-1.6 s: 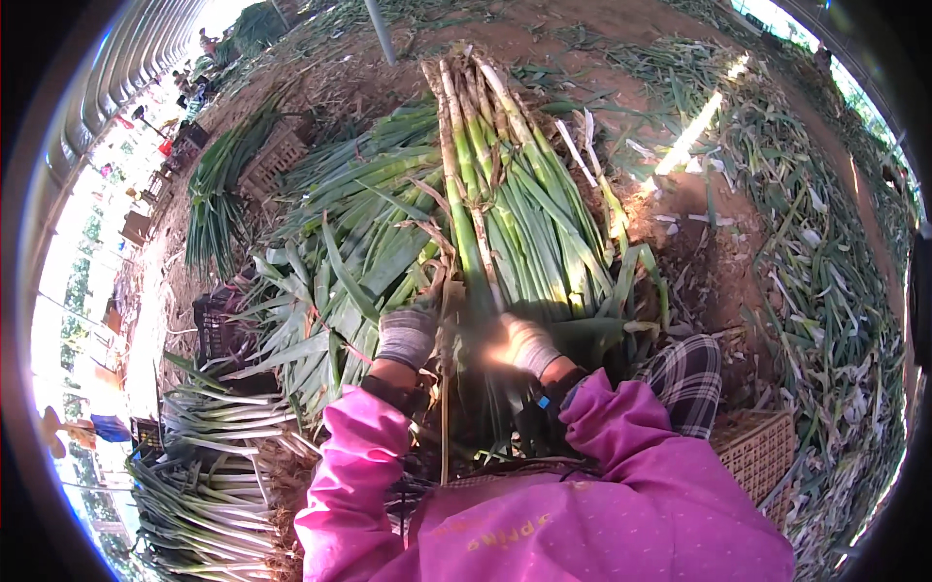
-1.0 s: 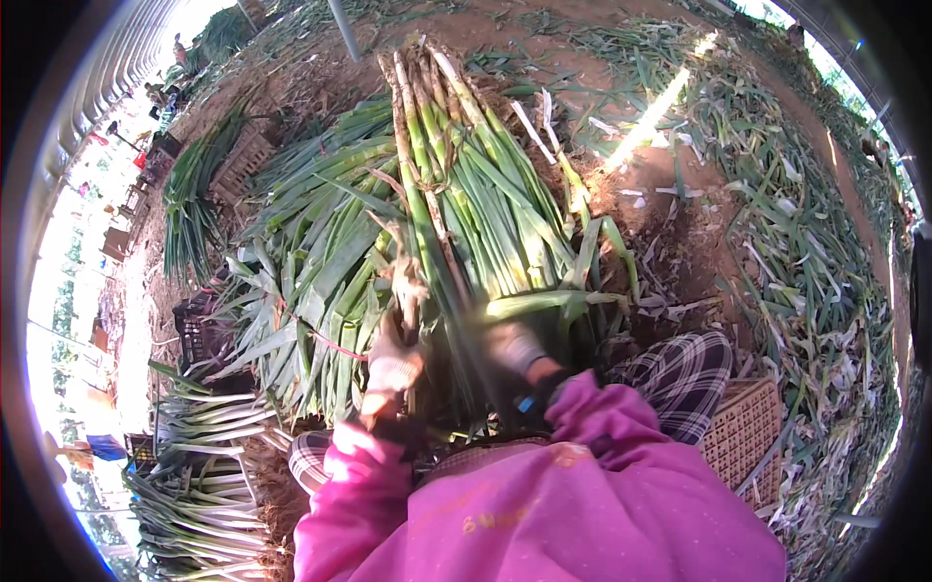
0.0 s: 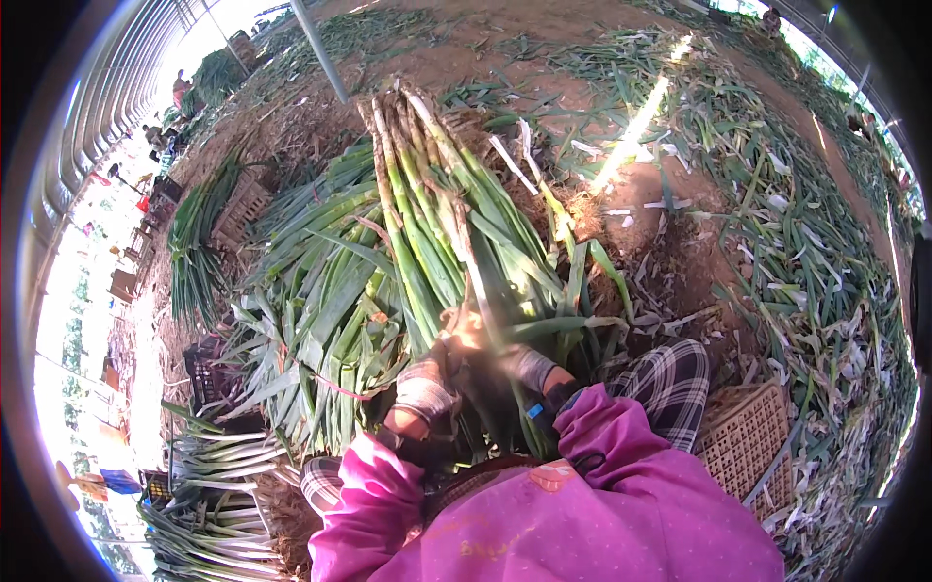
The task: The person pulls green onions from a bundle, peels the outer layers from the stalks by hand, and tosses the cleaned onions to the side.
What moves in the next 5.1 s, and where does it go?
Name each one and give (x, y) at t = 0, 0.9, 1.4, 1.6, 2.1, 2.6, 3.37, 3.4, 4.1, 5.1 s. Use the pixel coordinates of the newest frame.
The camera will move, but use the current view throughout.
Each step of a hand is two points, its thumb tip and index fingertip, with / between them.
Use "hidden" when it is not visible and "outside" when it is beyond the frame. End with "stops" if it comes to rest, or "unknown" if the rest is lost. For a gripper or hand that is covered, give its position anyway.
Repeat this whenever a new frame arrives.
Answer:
rusty air nozzle gun with hose: (463, 332) (497, 268) (405, 271) (410, 279) (471, 352) (461, 311) (450, 247) (449, 240) (450, 232) (461, 256)
bunch of green onions: (482, 295) (530, 282) (458, 212) (434, 228) (510, 270) (524, 285) (532, 291) (534, 288) (544, 299) (505, 198)
left hand: (468, 367)/(449, 340) (492, 296)/(475, 258) (411, 312)/(392, 281) (417, 323)/(398, 293) (465, 405)/(451, 366) (466, 369)/(453, 340) (458, 275)/(438, 255) (460, 264)/(440, 245) (459, 262)/(439, 241) (452, 293)/(439, 253)
right hand: (486, 358)/(484, 358) (532, 346)/(533, 346) (443, 232)/(444, 229) (440, 243)/(451, 237) (497, 296)/(506, 288) (508, 309)/(517, 302) (525, 325)/(529, 314) (528, 324)/(532, 313) (546, 330)/(544, 323) (499, 227)/(494, 213)

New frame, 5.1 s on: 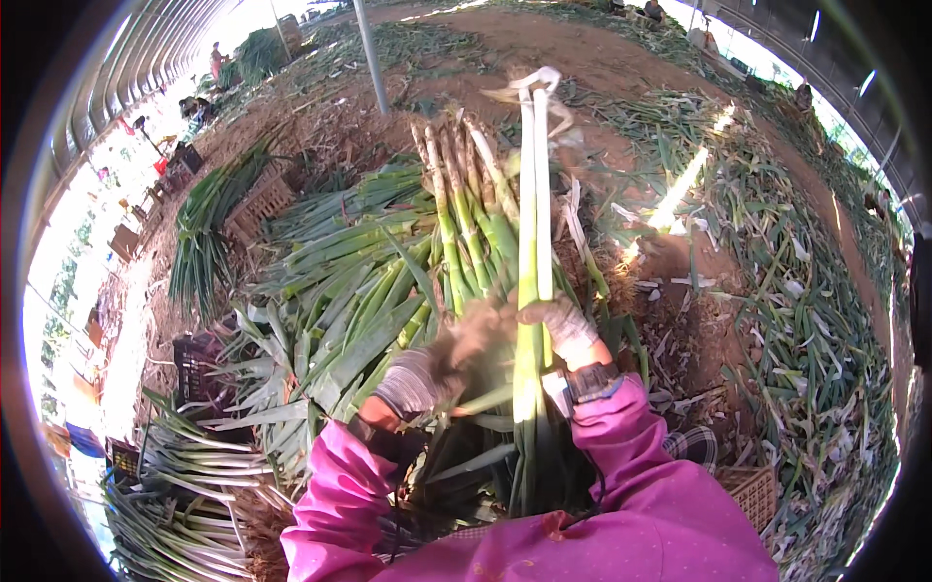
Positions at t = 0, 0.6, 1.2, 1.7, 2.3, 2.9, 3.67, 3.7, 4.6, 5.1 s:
rusty air nozzle gun with hose: (473, 332) (455, 315) (462, 368) (484, 331) (454, 272) (488, 368) (446, 329) (440, 324) (447, 339) (449, 341)
bunch of green onions: (534, 284) (503, 266) (508, 297) (540, 364) (540, 366) (616, 408) (488, 283) (483, 280) (531, 385) (539, 399)
left hand: (461, 372)/(448, 324) (441, 356)/(435, 317) (460, 407)/(447, 372) (491, 368)/(470, 343) (483, 304)/(475, 283) (488, 417)/(477, 374) (441, 373)/(423, 334) (438, 367)/(420, 327) (461, 368)/(440, 341) (461, 373)/(440, 355)
right hand: (522, 311)/(515, 293) (481, 285)/(497, 282) (493, 317)/(505, 312) (517, 380)/(531, 357) (530, 393)/(540, 383) (600, 422)/(598, 406) (469, 295)/(473, 284) (464, 295)/(469, 282) (515, 412)/(517, 400) (522, 421)/(526, 411)

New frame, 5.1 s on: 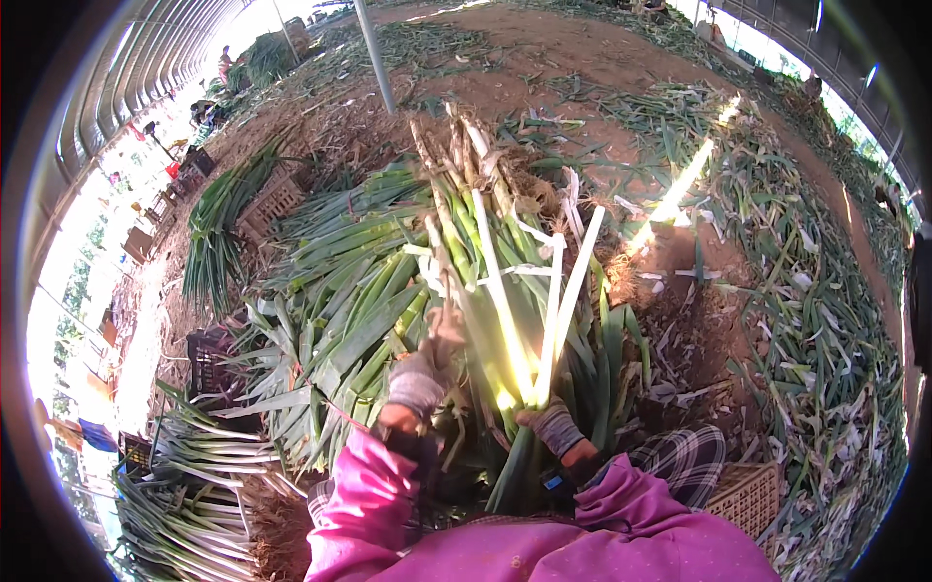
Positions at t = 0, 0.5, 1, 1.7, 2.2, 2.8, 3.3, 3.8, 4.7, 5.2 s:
rusty air nozzle gun with hose: (443, 332) (432, 316) (437, 335) (440, 359) stops
bunch of green onions: (532, 388) (534, 391) (548, 403) (533, 406) (514, 332) (524, 384) (568, 404) (574, 397) (666, 432) (70, 421)
left hand: (453, 362)/(433, 345) (441, 346)/(424, 335) (445, 361)/(425, 342) (482, 345)/(469, 335) (548, 361)/(535, 322) (533, 447)/(538, 412) (562, 471)/(577, 435) (573, 447)/(577, 407) (669, 464)/(665, 396) unknown
right hand: (515, 410)/(520, 400) (518, 414)/(526, 402) (530, 424)/(535, 421) (519, 432)/(523, 417) (510, 412)/(515, 391) (773, 233)/(769, 226) (642, 334)/(642, 311) (716, 296)/(722, 256) (677, 406)/(688, 314) (763, 356)/(719, 217)

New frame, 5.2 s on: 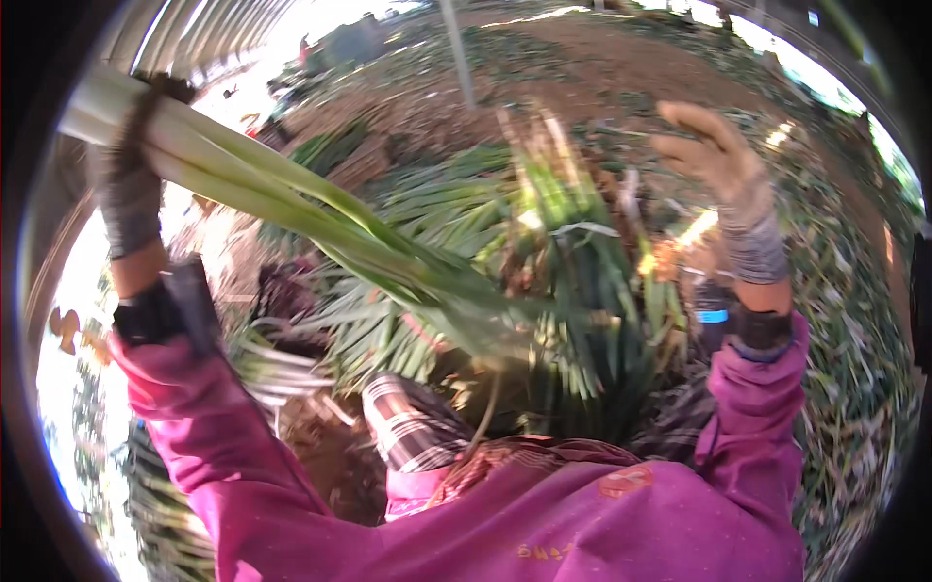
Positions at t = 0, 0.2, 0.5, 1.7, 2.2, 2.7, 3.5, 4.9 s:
rusty air nozzle gun with hose: (523, 280) (523, 280) (523, 280) (555, 298) (519, 247) (517, 219) (521, 247) (556, 264)
bunch of green onions: (240, 172) (212, 259) (202, 316) hidden hidden hidden hidden hidden
bunch of green onions: hidden hidden hidden (566, 265) (548, 293) (555, 328) (559, 326) (570, 258)
right hand: (716, 159)/(687, 111) (632, 171)/(634, 149) (580, 232)/(587, 216) (552, 290)/(560, 284) (550, 320)/(560, 301) (556, 357)/(565, 340) (561, 357)/(572, 341) (580, 279)/(590, 267)

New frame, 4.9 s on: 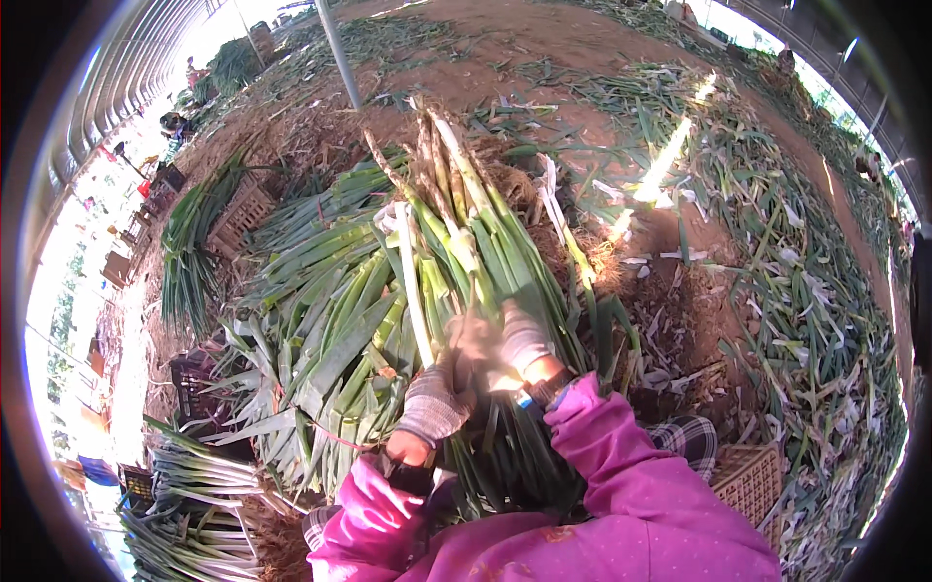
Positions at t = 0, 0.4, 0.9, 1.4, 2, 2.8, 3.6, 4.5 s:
rusty air nozzle gun with hose: (463, 342) (456, 284) (471, 313) (439, 321) (428, 359) (444, 325) (474, 431) (369, 368)
bunch of green onions: (482, 298) (500, 342) (523, 336) (532, 228) (453, 276) (505, 374) (527, 389) (498, 392)
left hand: (473, 388)/(456, 346) (459, 318)/(451, 296) (479, 360)/(470, 323) (444, 365)/(425, 330) (452, 402)/(438, 363) (463, 356)/(446, 328) (472, 479)/(466, 437) (469, 383)/(450, 363)
right hand: (499, 324)/(509, 303) (505, 376)/(516, 348) (527, 365)/(536, 346) (511, 250)/(510, 246) (464, 288)/(479, 285) (505, 405)/(513, 392) (535, 421)/(526, 413) (504, 449)/(500, 426)

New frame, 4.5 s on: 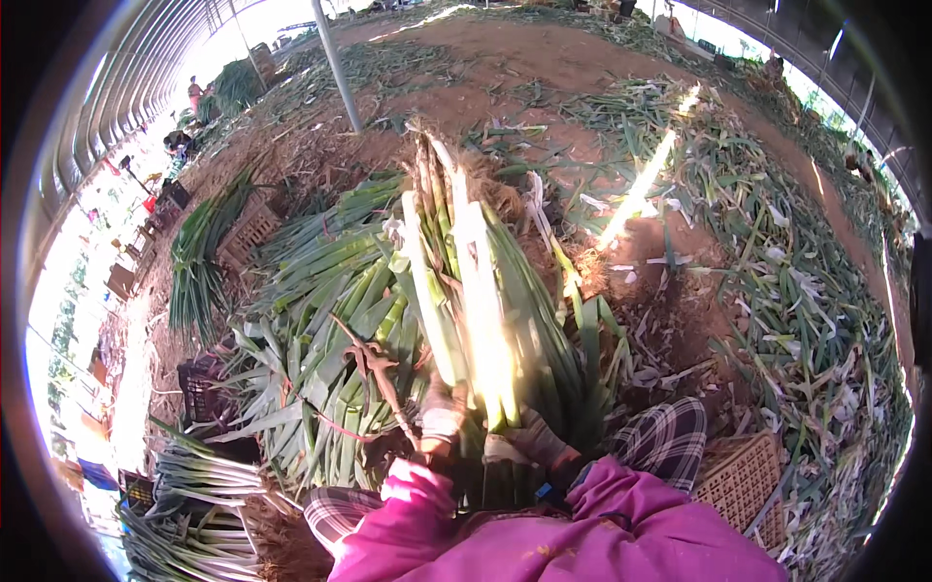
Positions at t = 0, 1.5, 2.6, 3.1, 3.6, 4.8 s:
bunch of green onions: (488, 381) (470, 385) (543, 391) (531, 397) (554, 378) hidden
left hand: (462, 374)/(444, 358) (447, 381)/(467, 379) (535, 428)/(509, 389) (531, 430)/(502, 389) (586, 409)/(579, 385) unknown
right hand: (495, 433)/(490, 412) (593, 297)/(597, 296) (560, 380)/(561, 370) (602, 299)/(605, 240) (714, 199)/(695, 186) (638, 307)/(648, 265)

